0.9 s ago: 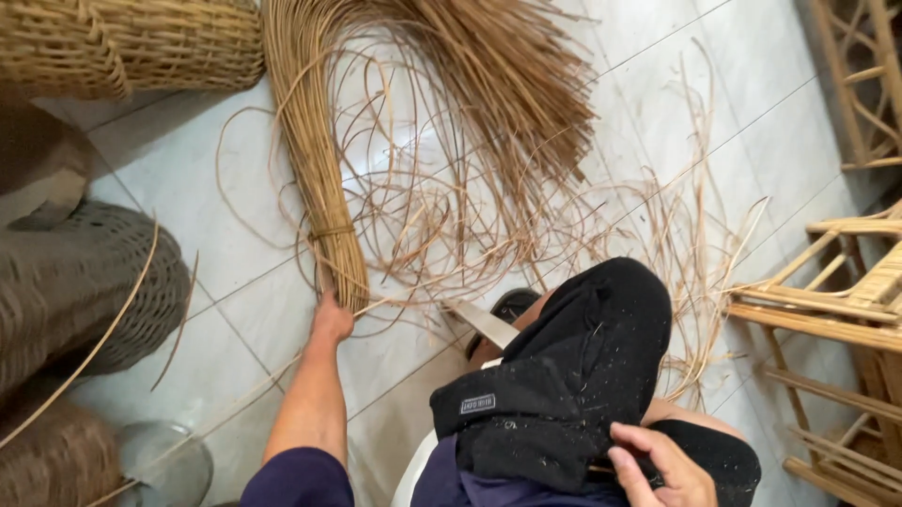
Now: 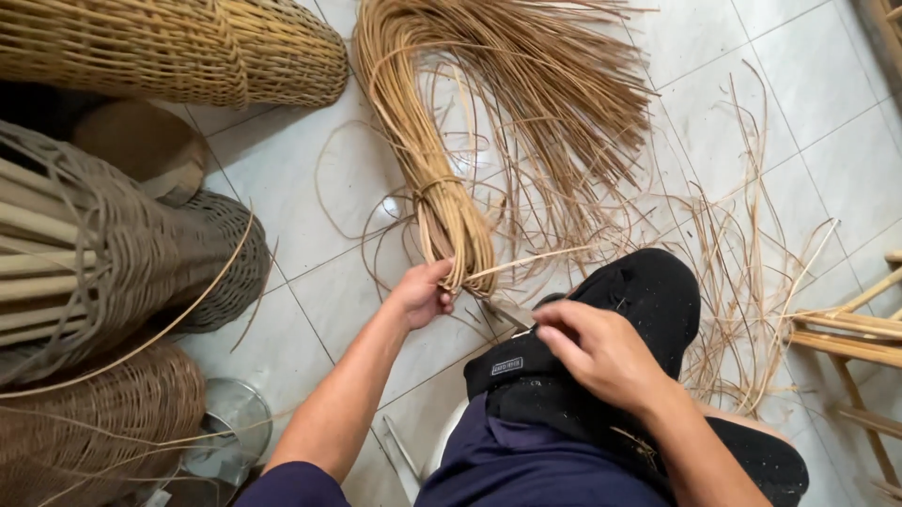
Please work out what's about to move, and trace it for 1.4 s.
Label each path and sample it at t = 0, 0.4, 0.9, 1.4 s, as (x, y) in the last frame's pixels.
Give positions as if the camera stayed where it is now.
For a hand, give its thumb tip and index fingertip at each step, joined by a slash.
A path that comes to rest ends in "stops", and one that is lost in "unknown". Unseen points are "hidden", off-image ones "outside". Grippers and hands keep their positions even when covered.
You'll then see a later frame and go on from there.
tied bundle of rattan strips: (420, 148) (430, 137) (415, 133) (409, 119)
single pale rattan strip: (528, 259) (581, 255) (601, 220) (596, 328)
left hand: (456, 260)/(456, 274) (500, 271)/(494, 298) (441, 253)/(500, 251) (390, 193)/(451, 188)
right hand: (545, 334)/(538, 324) (525, 291)/(533, 303) (500, 300)/(515, 311) (573, 352)/(562, 372)

